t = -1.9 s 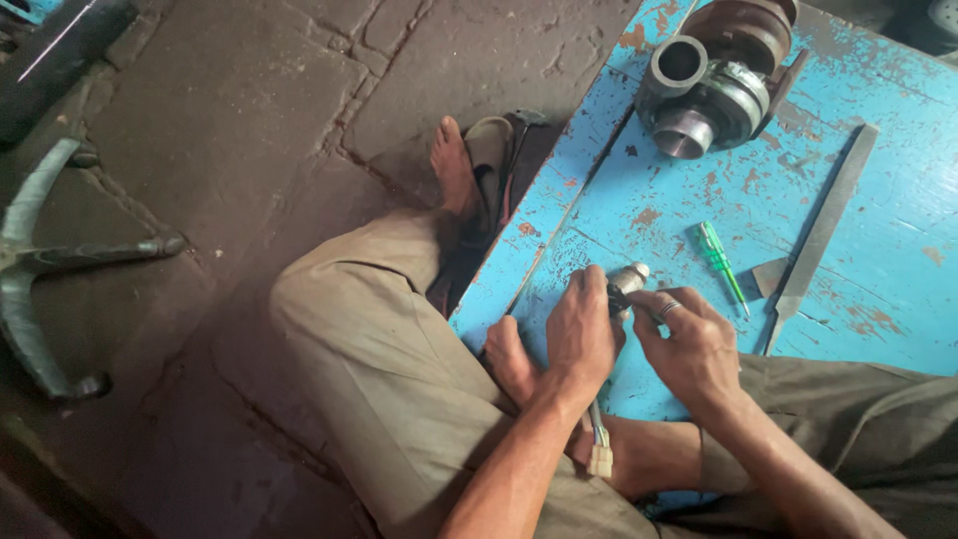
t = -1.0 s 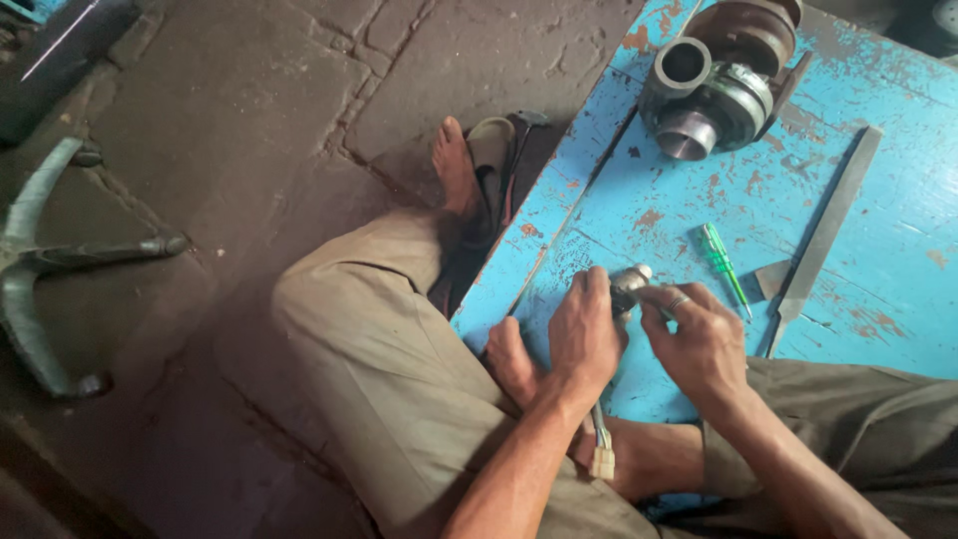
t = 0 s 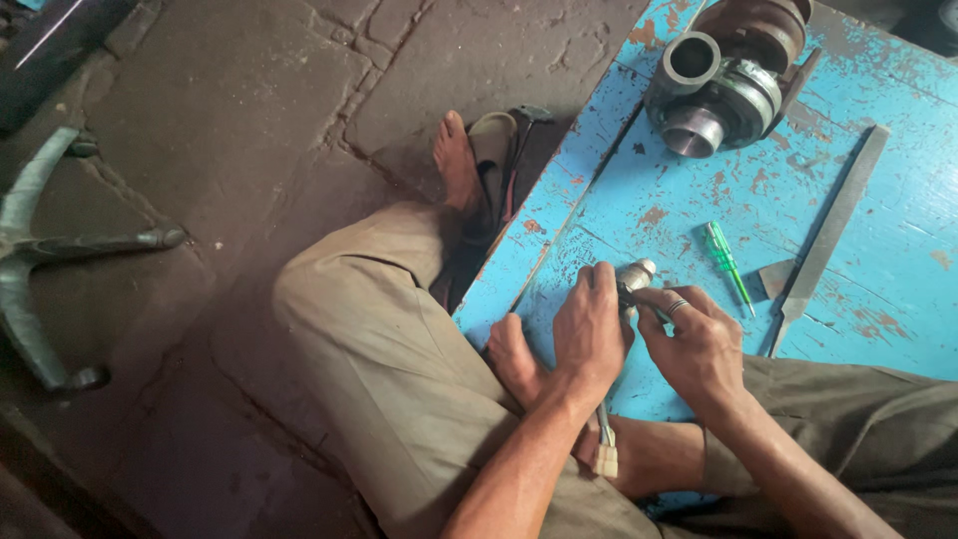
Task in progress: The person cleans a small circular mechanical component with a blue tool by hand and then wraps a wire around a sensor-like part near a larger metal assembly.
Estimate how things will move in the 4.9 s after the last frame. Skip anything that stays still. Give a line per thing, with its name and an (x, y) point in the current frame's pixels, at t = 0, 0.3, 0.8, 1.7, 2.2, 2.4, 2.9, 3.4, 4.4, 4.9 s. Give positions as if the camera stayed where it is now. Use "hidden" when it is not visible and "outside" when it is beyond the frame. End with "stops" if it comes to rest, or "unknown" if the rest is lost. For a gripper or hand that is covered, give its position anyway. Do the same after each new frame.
small thin gray scraping strip: (648, 305) (656, 302) (665, 301) (661, 296) (652, 302) (661, 298) (652, 301) (658, 297) stops

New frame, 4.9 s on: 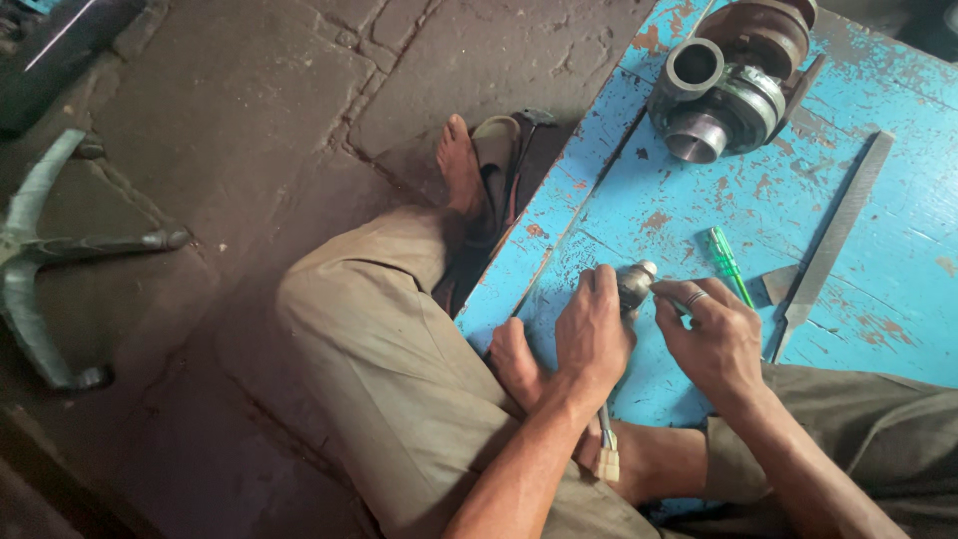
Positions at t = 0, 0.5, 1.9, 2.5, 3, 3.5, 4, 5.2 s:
small thin gray scraping strip: (666, 298) (663, 299) (654, 304) (661, 294) (648, 307) (660, 297) stops

